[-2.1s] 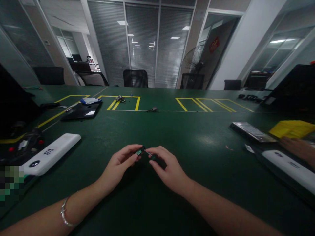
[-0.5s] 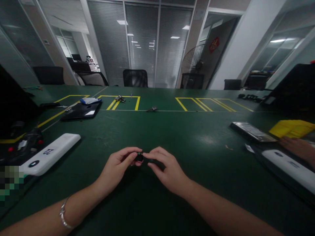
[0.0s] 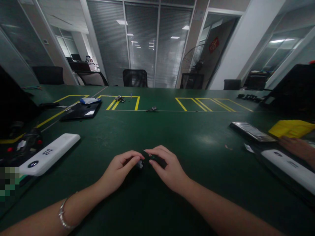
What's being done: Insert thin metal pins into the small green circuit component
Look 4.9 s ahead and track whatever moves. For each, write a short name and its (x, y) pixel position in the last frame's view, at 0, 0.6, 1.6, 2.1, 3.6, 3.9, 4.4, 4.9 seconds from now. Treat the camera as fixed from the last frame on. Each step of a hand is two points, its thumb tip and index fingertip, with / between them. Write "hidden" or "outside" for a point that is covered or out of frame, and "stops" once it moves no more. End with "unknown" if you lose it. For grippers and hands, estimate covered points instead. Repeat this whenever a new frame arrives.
small green circuit board: (140, 165) hidden hidden hidden hidden hidden (136, 155) (136, 156)
small black plastic housing: (138, 161) hidden hidden (145, 160) (143, 162) (142, 159) (138, 156) (137, 157)
small screwdriver with dark green handle: (155, 158) (153, 160) (152, 164) (156, 158) (155, 162) (157, 161) (155, 161) (154, 164)
left hand: (140, 158)/(145, 160) (144, 167)/(149, 168) (144, 172)/(148, 164) (144, 169)/(147, 155) (143, 164)/(149, 160) (140, 158)/(148, 156) (140, 158)/(144, 152) (140, 159)/(143, 153)
right hand: (153, 161)/(145, 152) (152, 163)/(144, 155) (155, 173)/(146, 164) (155, 164)/(152, 158) (150, 166)/(147, 161) (151, 163)/(147, 158) (151, 164)/(146, 153) (150, 168)/(142, 159)

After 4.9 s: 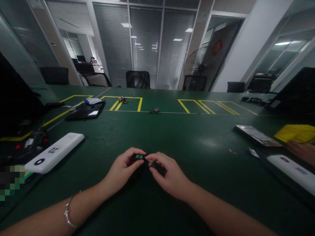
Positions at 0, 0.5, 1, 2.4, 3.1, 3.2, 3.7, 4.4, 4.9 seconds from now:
right hand: (153, 170)/(145, 160) (150, 172)/(146, 161) (150, 173)/(147, 163) (151, 170)/(148, 167) (149, 170)/(148, 166) (148, 171)/(147, 166) (147, 171)/(145, 167) (149, 165)/(145, 160) (148, 169)/(144, 164)

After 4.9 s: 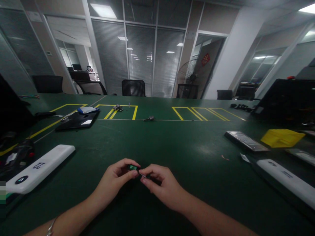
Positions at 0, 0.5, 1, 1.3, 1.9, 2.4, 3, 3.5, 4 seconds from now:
small green circuit board: (133, 168) (133, 169) (134, 167) (135, 166) (135, 168) (135, 171) (134, 169) (138, 175) (141, 190)
small black plastic housing: (134, 168) (134, 170) (133, 164) (137, 162) (136, 168) (137, 172) (137, 171) (136, 175) hidden
small screwdriver with dark green handle: (152, 179) (152, 180) (153, 175) (152, 175) (153, 176) (153, 177) (153, 177) (155, 173) (157, 171)
left hand: (139, 172)/(139, 167) (138, 173)/(140, 168) (138, 171)/(135, 160) (135, 168)/(139, 159) (135, 171)/(143, 166) (136, 174)/(143, 168) (136, 171)/(142, 166) (140, 176)/(148, 175) (141, 183)/(152, 187)
right hand: (142, 181)/(138, 176) (142, 184)/(139, 177) (143, 177)/(141, 172) (144, 177)/(141, 171) (144, 178)/(141, 173) (143, 180)/(141, 174) (144, 179)/(141, 173) (147, 171)/(145, 166) (148, 169)/(147, 164)

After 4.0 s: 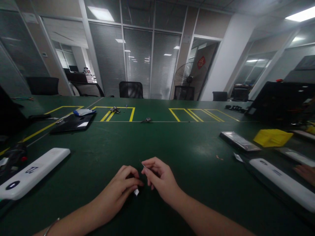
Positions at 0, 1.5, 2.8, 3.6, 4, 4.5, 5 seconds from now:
small green circuit board: (136, 192) (144, 169) (137, 176) (134, 180) (133, 180) (132, 172) (130, 170)
small black plastic housing: hidden (133, 172) (134, 178) (134, 181) (134, 179) (134, 170) (133, 171)
small screwdriver with dark green handle: (152, 173) (155, 171) (150, 177) (150, 181) (151, 177) (150, 173) (148, 177)
left hand: (136, 185)/(147, 189) (135, 178)/(138, 165) (139, 188)/(140, 175) (136, 182)/(139, 176) (135, 183)/(138, 177) (132, 173)/(137, 166) (130, 170)/(137, 165)
right hand: (144, 171)/(142, 166) (145, 174)/(144, 164) (141, 182)/(137, 174) (139, 184)/(135, 179) (141, 178)/(138, 178) (144, 177)/(142, 167) (141, 181)/(137, 175)

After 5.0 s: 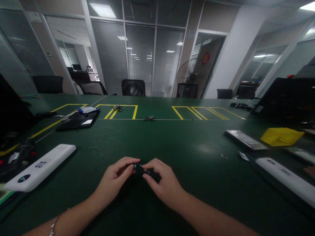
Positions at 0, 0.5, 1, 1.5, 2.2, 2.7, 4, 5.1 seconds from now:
small black plastic housing: (137, 167) (136, 169) (136, 171) (135, 164) (134, 163) (134, 163) (132, 159) (136, 164)
left hand: (134, 166)/(141, 162) (136, 169)/(142, 164) (136, 171)/(141, 166) (136, 168)/(135, 159) (136, 165)/(134, 157) (136, 166)/(136, 160) (133, 160)/(130, 155) (134, 166)/(142, 156)

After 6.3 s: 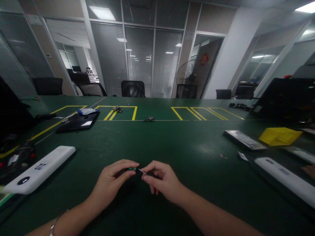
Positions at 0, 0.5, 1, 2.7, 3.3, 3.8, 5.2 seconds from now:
small green circuit board: (132, 169) hidden hidden hidden (144, 163) (142, 168) (138, 174)
small black plastic housing: (136, 171) (137, 172) (138, 172) (133, 178) (136, 170) (135, 171) (134, 174)
small screwdriver with dark green handle: (151, 176) (150, 177) (147, 175) hidden (154, 161) (152, 165) (151, 172)
left hand: (134, 171)/(139, 166) (136, 172)/(140, 168) (137, 174)/(140, 166) (135, 185)/(141, 175) (138, 177)/(143, 168) (139, 177)/(143, 168) (139, 181)/(142, 173)

